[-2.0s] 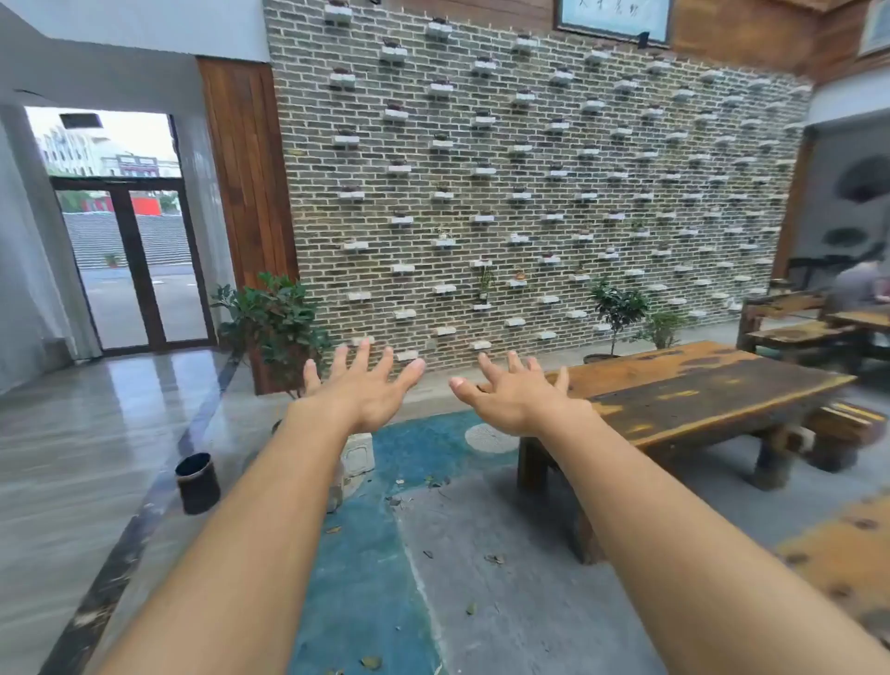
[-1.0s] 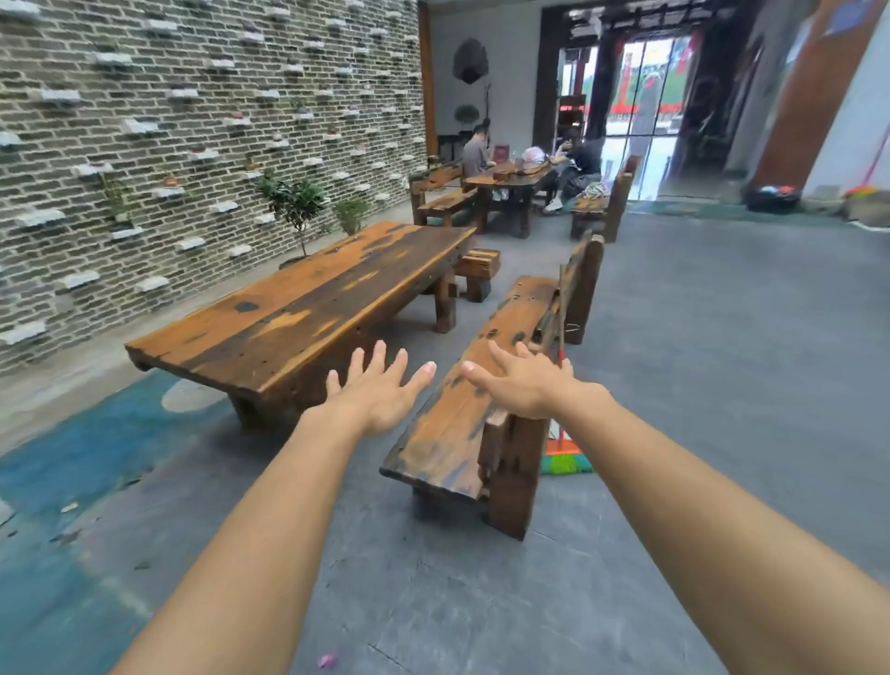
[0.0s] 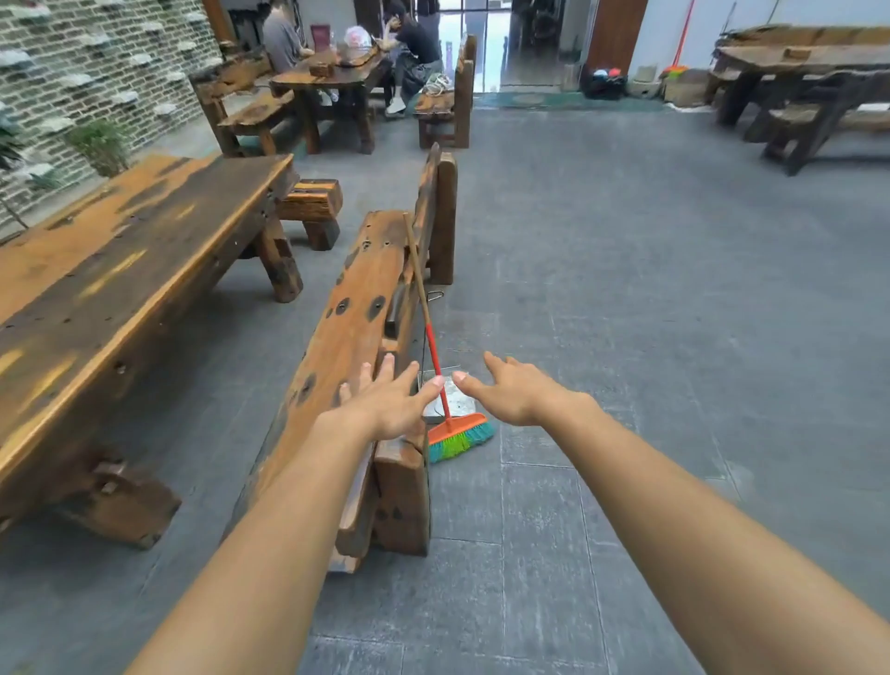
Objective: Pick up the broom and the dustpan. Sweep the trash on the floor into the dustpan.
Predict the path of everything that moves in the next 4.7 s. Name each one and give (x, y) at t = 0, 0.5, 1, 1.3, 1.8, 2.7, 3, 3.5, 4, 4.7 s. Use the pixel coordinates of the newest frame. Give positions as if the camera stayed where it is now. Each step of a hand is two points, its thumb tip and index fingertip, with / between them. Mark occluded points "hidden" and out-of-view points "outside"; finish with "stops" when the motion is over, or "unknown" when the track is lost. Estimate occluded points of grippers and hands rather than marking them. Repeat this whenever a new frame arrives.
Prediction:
broom with orange head and red wooden handle: (432, 345) (432, 345) (432, 345) (432, 345) (434, 335) (472, 384) (489, 394) (517, 404) hidden hidden
left hand: (443, 379)/(416, 362) (488, 291)/(465, 288) (475, 247)/(454, 254) (445, 243)/(429, 249) (423, 255)/(414, 257) (445, 293)/(440, 295) (459, 296)/(450, 301) (456, 306)/(443, 304) unknown
right hand: (455, 375)/(490, 354) (500, 287)/(519, 287) (478, 240)/(489, 250) (443, 238)/(449, 231) (417, 257)/(418, 255) (479, 318)/(479, 324) (498, 325)/(498, 332) (523, 331)/(531, 340) unknown

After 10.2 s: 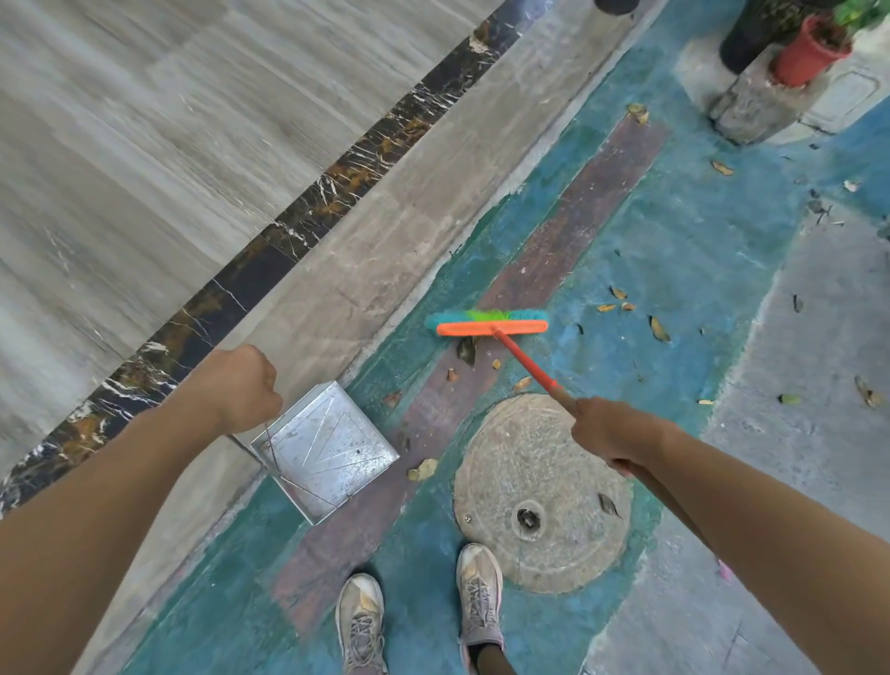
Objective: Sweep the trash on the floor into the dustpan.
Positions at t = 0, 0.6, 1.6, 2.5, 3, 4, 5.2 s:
broom with orange head and red wooden handle: (531, 367) (535, 346) (427, 418) (496, 472) (677, 368) (884, 473) outside
metal dustpan with long handle: (325, 451) (316, 443) (211, 495) (238, 459) (379, 422) (654, 365) (852, 408)
bunch of dry leaves: (467, 353) (478, 407) (478, 407) (478, 407) (586, 369) (672, 335) (672, 335)
left hand: (260, 399)/(247, 408) (267, 374)/(258, 386) (176, 371)/(158, 383) (241, 342)/(228, 346) (369, 326)/(361, 322) (661, 263)/(653, 269) (889, 310)/outside
right hand: (599, 427)/(573, 415) (581, 396)/(580, 407) (537, 452)/(494, 424) (633, 450)/(563, 438) (829, 369)/(756, 351) outside outside

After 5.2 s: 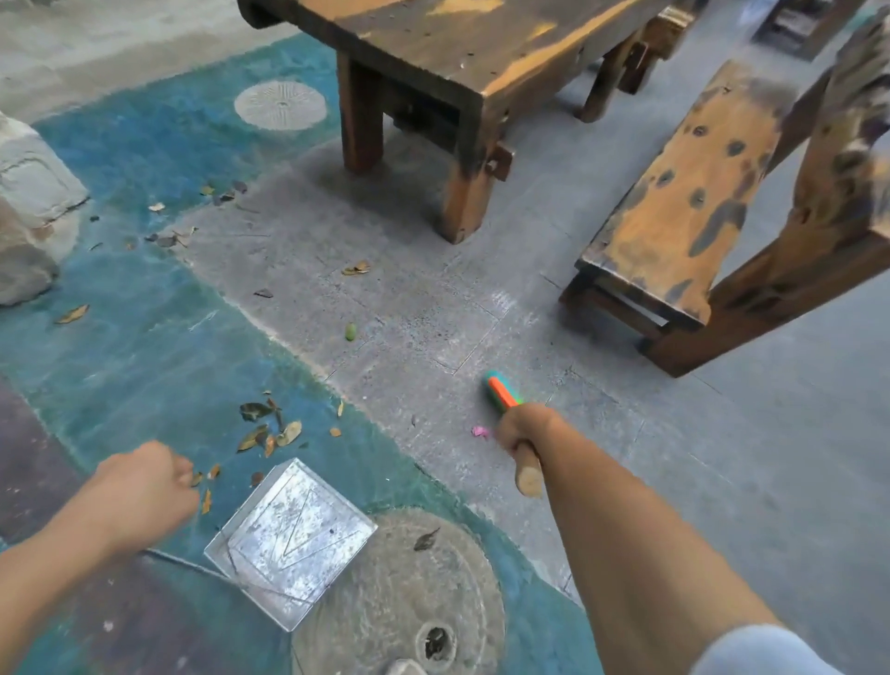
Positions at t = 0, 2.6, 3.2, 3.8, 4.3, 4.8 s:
broom with orange head and red wooden handle: (506, 398) (202, 428) (141, 334) (255, 320) (168, 315) (164, 422)
metal dustpan with long handle: (292, 541) outside outside outside outside outside
left hand: (183, 484)/(151, 500) outside outside outside outside outside
right hand: (507, 441)/(512, 444) (212, 406)/(227, 414) (193, 363)/(187, 380) (281, 344)/(289, 344) (233, 326)/(239, 333) (249, 415)/(247, 427)

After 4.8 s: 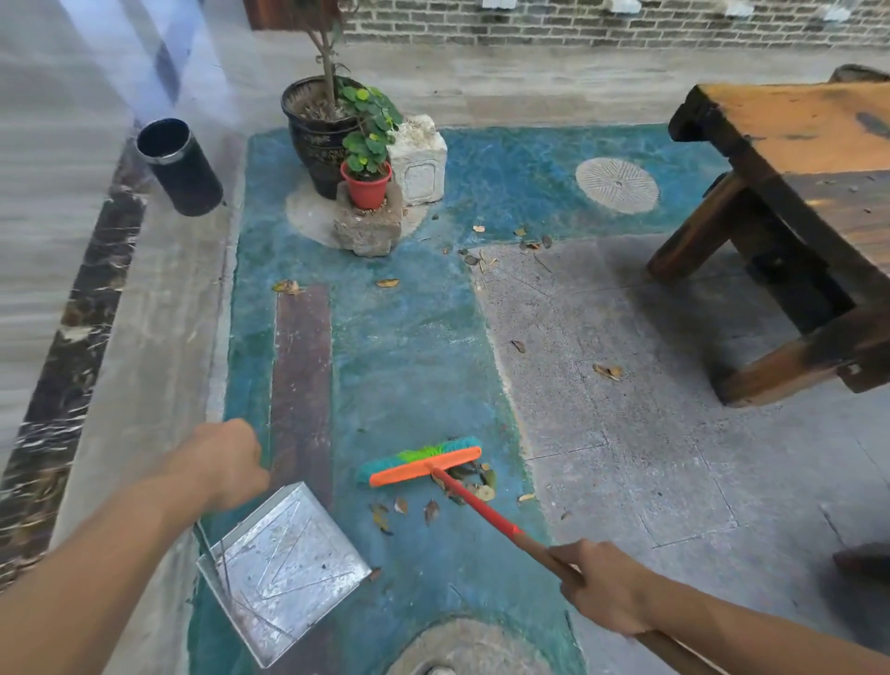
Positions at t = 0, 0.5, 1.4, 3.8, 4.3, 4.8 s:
broom with orange head and red wooden handle: (487, 512) (374, 533) (347, 467) (492, 459) (522, 482) (454, 378)
metal dustpan with long handle: (285, 572) outside (135, 655) (368, 330) (342, 323) (324, 294)
bunch of dry leaves: (466, 486) (470, 481) (470, 481) (470, 481) (470, 481) (471, 418)
left hand: (240, 473)/(224, 480) (94, 568)/(67, 589) (34, 565)/(5, 592) (344, 288)/(342, 280) (331, 262)/(328, 250) (322, 245)/(321, 238)
right hand: (570, 579)/(551, 576) (469, 566)/(418, 538) (423, 494)/(388, 479) (453, 463)/(451, 470) (517, 524)/(503, 512) (467, 386)/(461, 372)

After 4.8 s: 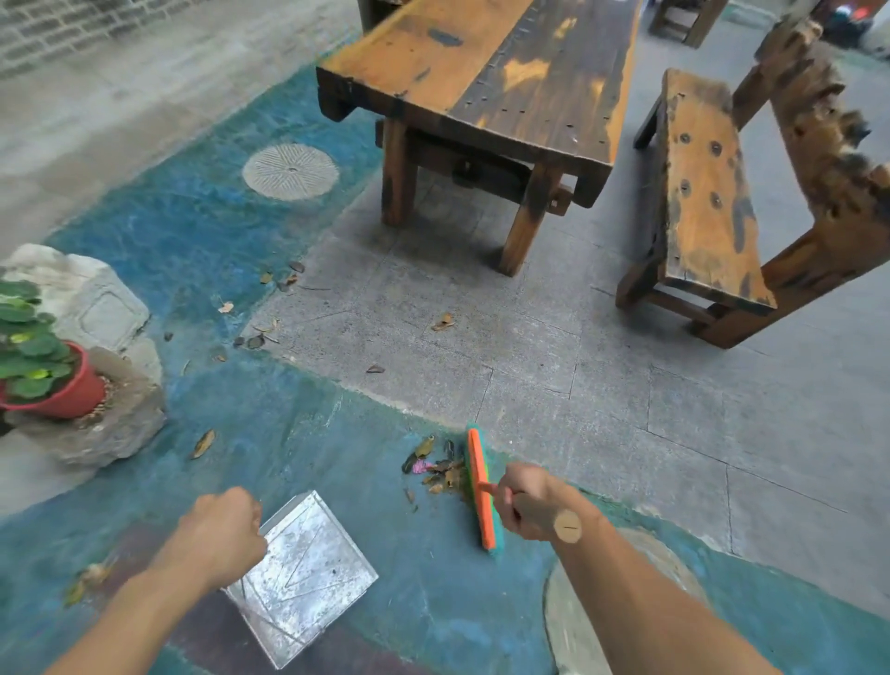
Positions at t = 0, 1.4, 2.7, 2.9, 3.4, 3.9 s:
broom with orange head and red wooden handle: (491, 490) (469, 309) (440, 341) (457, 344) (458, 368) (474, 384)
metal dustpan with long handle: (302, 578) (343, 348) (336, 354) (338, 356) (336, 374) (333, 392)
left hand: (229, 542)/(225, 540) (296, 347)/(294, 342) (299, 358)/(296, 354) (300, 359)/(298, 355) (290, 362)/(289, 366) (292, 365)/(290, 363)
right hand: (502, 482)/(494, 481) (505, 340)/(499, 342) (483, 354)/(476, 361) (506, 351)/(494, 361) (489, 397)/(483, 396) (503, 419)/(492, 420)

